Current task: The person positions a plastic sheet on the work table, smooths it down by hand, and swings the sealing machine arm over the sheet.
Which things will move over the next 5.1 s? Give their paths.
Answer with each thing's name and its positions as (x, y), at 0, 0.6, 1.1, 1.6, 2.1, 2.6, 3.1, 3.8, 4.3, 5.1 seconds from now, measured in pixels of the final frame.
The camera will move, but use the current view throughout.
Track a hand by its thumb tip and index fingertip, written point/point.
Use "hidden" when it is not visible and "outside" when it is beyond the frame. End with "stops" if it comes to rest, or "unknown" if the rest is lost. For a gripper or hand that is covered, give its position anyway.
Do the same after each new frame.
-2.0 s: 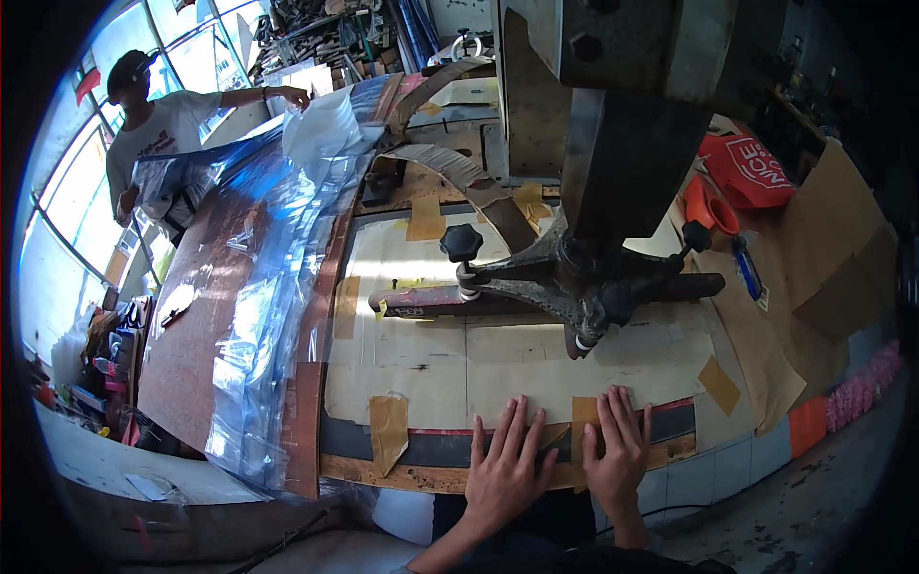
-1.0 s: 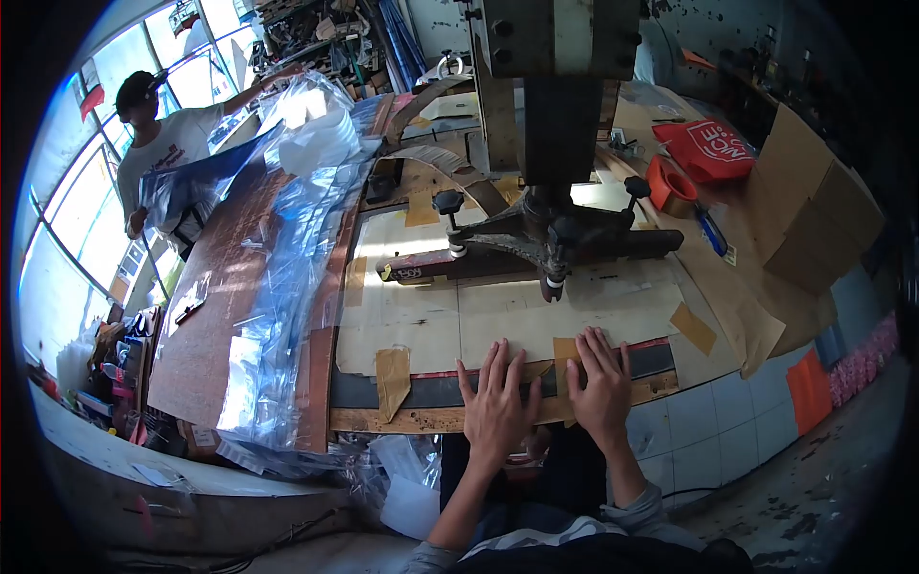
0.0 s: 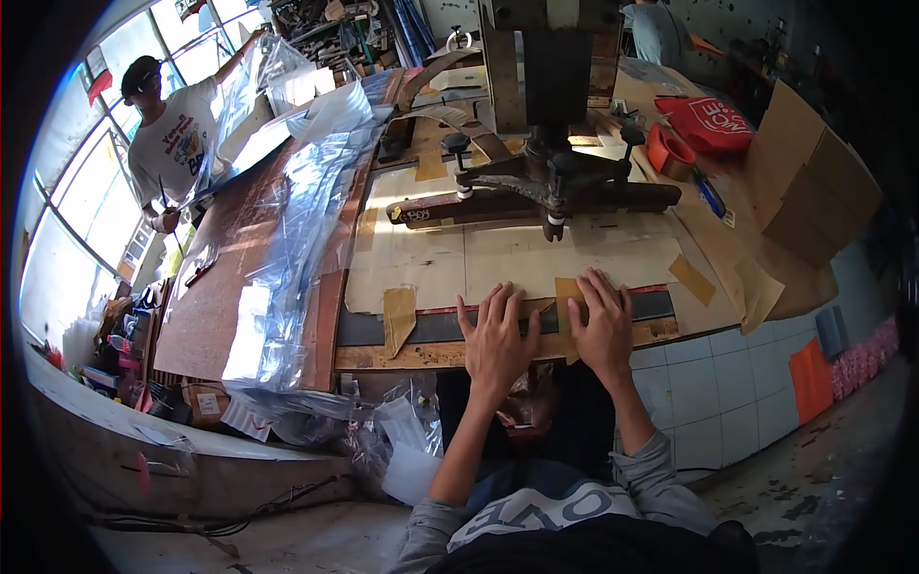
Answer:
clear plastic sheet: (504, 268) (504, 268) (524, 257) (521, 258) (514, 254) (509, 248) (510, 250) (521, 284) stops
left hand: (532, 314)/(520, 294) (521, 318)/(518, 297) (440, 279)/(431, 253) (441, 280)/(431, 253) (406, 270)/(392, 252) (386, 261)/(388, 252) (376, 264)/(379, 257) (411, 306)/(404, 284) (405, 292)/(388, 284) (386, 290)/(372, 269)
right hand: (574, 302)/(583, 278) (636, 249)/(638, 230) (635, 244)/(635, 231) (632, 241)/(631, 216) (634, 234)/(643, 210) (629, 228)/(638, 223) (646, 223)/(644, 228) (660, 256)/(667, 239) (643, 263)/(641, 246) (724, 217)/(726, 192)

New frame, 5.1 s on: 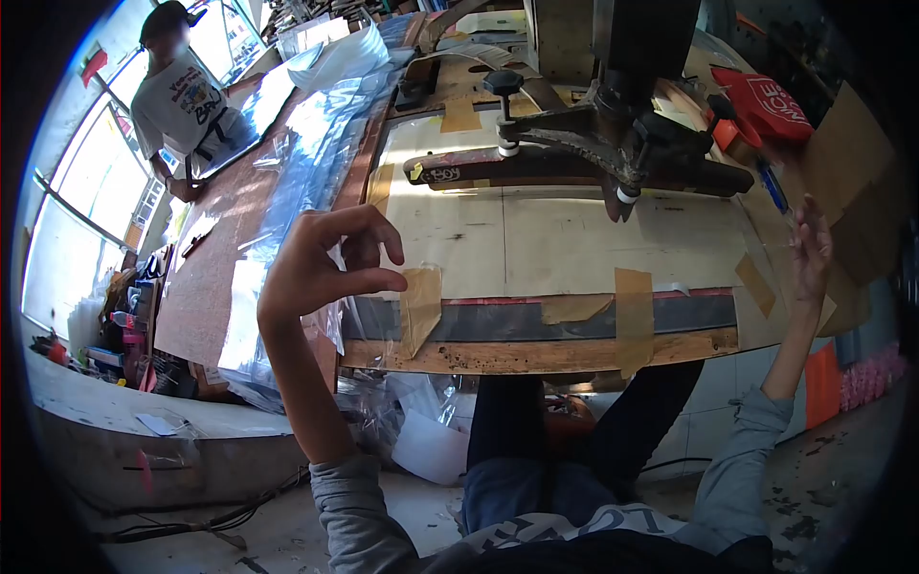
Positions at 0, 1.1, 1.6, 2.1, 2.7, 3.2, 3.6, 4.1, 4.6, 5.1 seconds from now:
clear plastic sheet: (582, 280) (656, 294) (575, 251) (562, 221) (565, 241) (550, 237) (553, 236) (558, 231) (566, 230) (563, 223)
left hand: (403, 289)/(384, 258) (334, 302)/(312, 274) (385, 273)/(364, 256) (407, 242)/(390, 221) (441, 277)/(433, 250) (446, 271)/(441, 226) (444, 261)/(433, 226) (424, 264)/(416, 231) (414, 264)/(412, 231) (415, 252)/(405, 211)
right hand: (802, 225)/(804, 194) (830, 259)/(836, 207) (733, 246)/(731, 226) (721, 218)/(727, 203) (713, 252)/(713, 239) (717, 246)/(719, 232) (713, 248)/(715, 233) (706, 255)/(706, 234) (699, 265)/(696, 238) (687, 249)/(689, 217)

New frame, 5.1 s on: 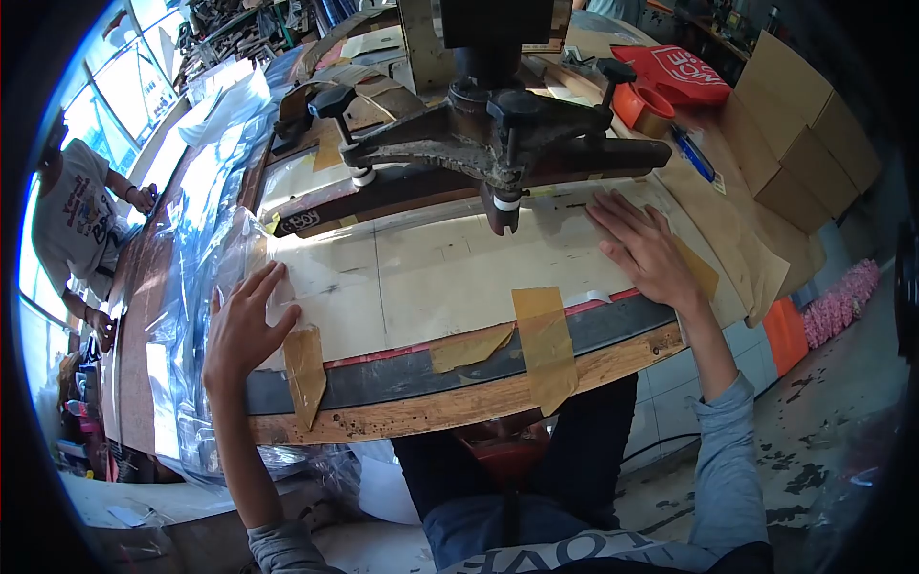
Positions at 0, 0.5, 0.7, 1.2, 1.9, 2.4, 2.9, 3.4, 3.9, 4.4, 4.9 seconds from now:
clear plastic sheet: (442, 250) (430, 249) (422, 250) (418, 251) (418, 250) (433, 258) (438, 247) (439, 261) (466, 279) (468, 263) (452, 237)
left hand: (293, 312)/(278, 268) (293, 306)/(276, 262) (294, 303)/(275, 264) (291, 305)/(273, 270) (290, 302)/(268, 266) (316, 298)/(291, 297) (326, 298)/(319, 276) (317, 305)/(327, 290) (316, 331)/(338, 292) (324, 348)/(308, 287) (311, 285)/(310, 249)
right hand: (601, 246)/(597, 209) (604, 241)/(605, 207) (607, 240)/(607, 205) (607, 242)/(605, 206) (606, 240)/(603, 205) (652, 237)/(658, 228) (628, 229)/(617, 199) (644, 237)/(637, 232) (652, 277)/(644, 248) (633, 282)/(639, 241) (610, 224)/(619, 199)

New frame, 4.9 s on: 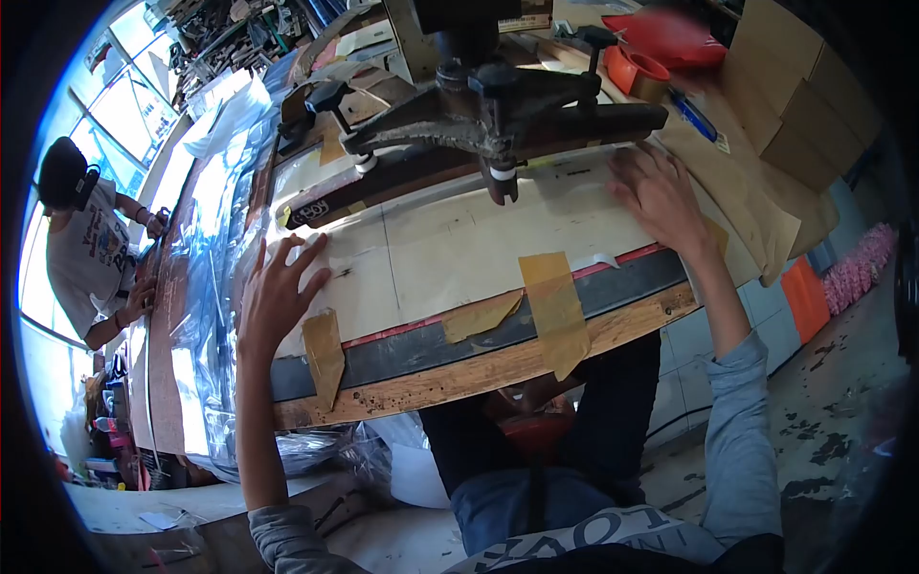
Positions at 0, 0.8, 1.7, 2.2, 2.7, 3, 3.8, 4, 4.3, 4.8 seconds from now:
clear plastic sheet: (457, 212) (436, 222) (445, 219) (439, 217) (431, 216) (429, 215) (428, 213) (431, 214) (440, 212) (446, 214)
left hand: (325, 272)/(322, 238) (316, 261)/(312, 232) (313, 254)/(300, 232) (314, 252)/(292, 230) (318, 254)/(288, 237) stops

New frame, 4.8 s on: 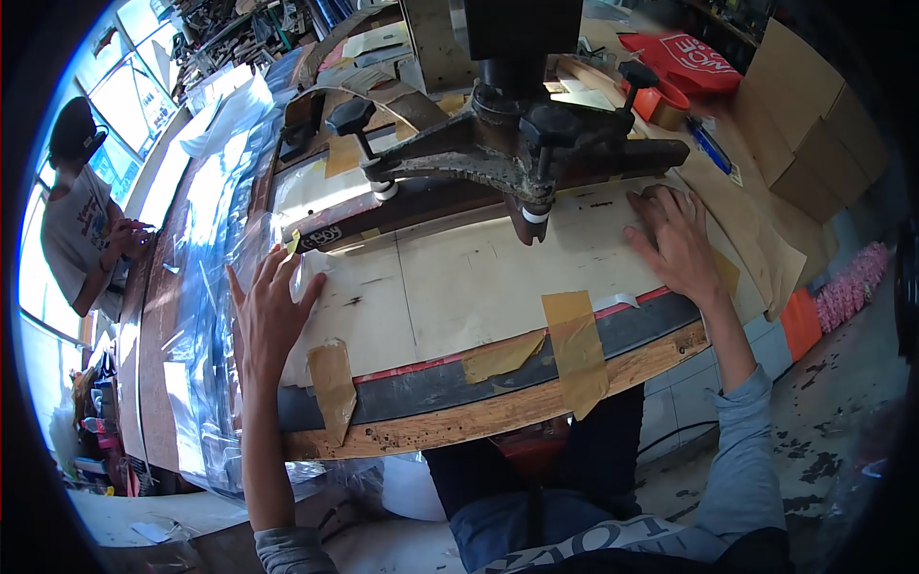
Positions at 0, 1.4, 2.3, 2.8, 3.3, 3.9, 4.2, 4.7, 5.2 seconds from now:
clear plastic sheet: (462, 241) (455, 280) (456, 300) (451, 302) (437, 275) (479, 225) (483, 242) (489, 248) (513, 271)
right hand: (629, 233)/(637, 197) (667, 260)/(667, 217) (673, 267)/(672, 222) (676, 266)/(675, 221) (666, 256)/(665, 210) (636, 237)/(636, 194) (642, 236)/(640, 196) (644, 230)/(636, 191) (645, 237)/(634, 206)

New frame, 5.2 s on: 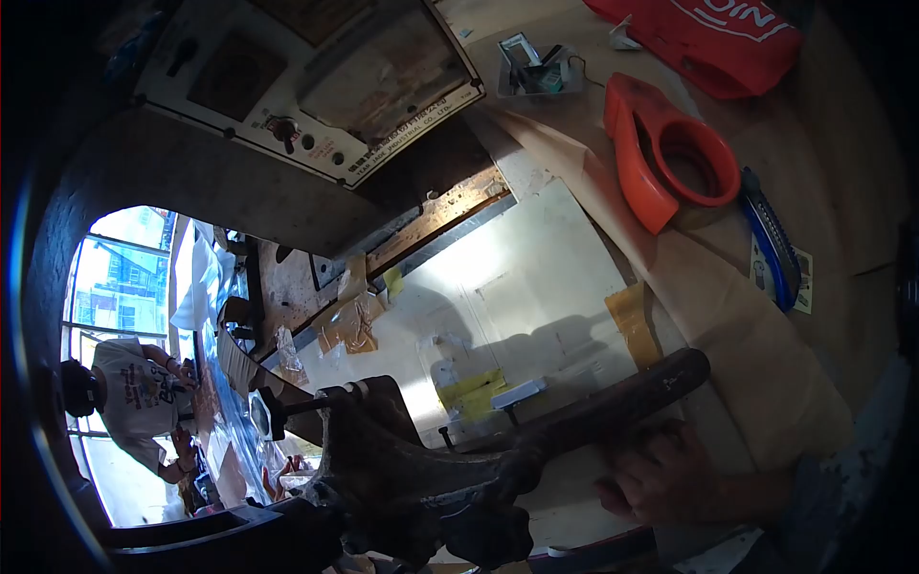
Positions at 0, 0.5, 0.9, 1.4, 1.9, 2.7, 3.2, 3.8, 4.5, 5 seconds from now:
clear plastic sheet: (467, 488) (468, 489) (468, 489) (466, 489) (465, 490) (447, 464) (410, 480) (408, 483) (409, 499) (423, 544)
left hand: (303, 496)/(299, 484) (301, 492)/(299, 480) (301, 489)/(299, 476) (301, 487)/(299, 475) (300, 485)/(298, 474) (299, 485)/(298, 475) (296, 482)/(298, 470) (296, 483)/(299, 473) (299, 496)/(301, 492) (332, 559)/(335, 553)
right hand: (601, 488)/(600, 441) (596, 495)/(603, 449) (596, 497)/(598, 446) (593, 504)/(595, 450) (588, 499)/(606, 451) (591, 499)/(609, 455) (596, 489)/(598, 454) (601, 494)/(604, 483) (605, 491)/(598, 484) (577, 510)/(564, 503)

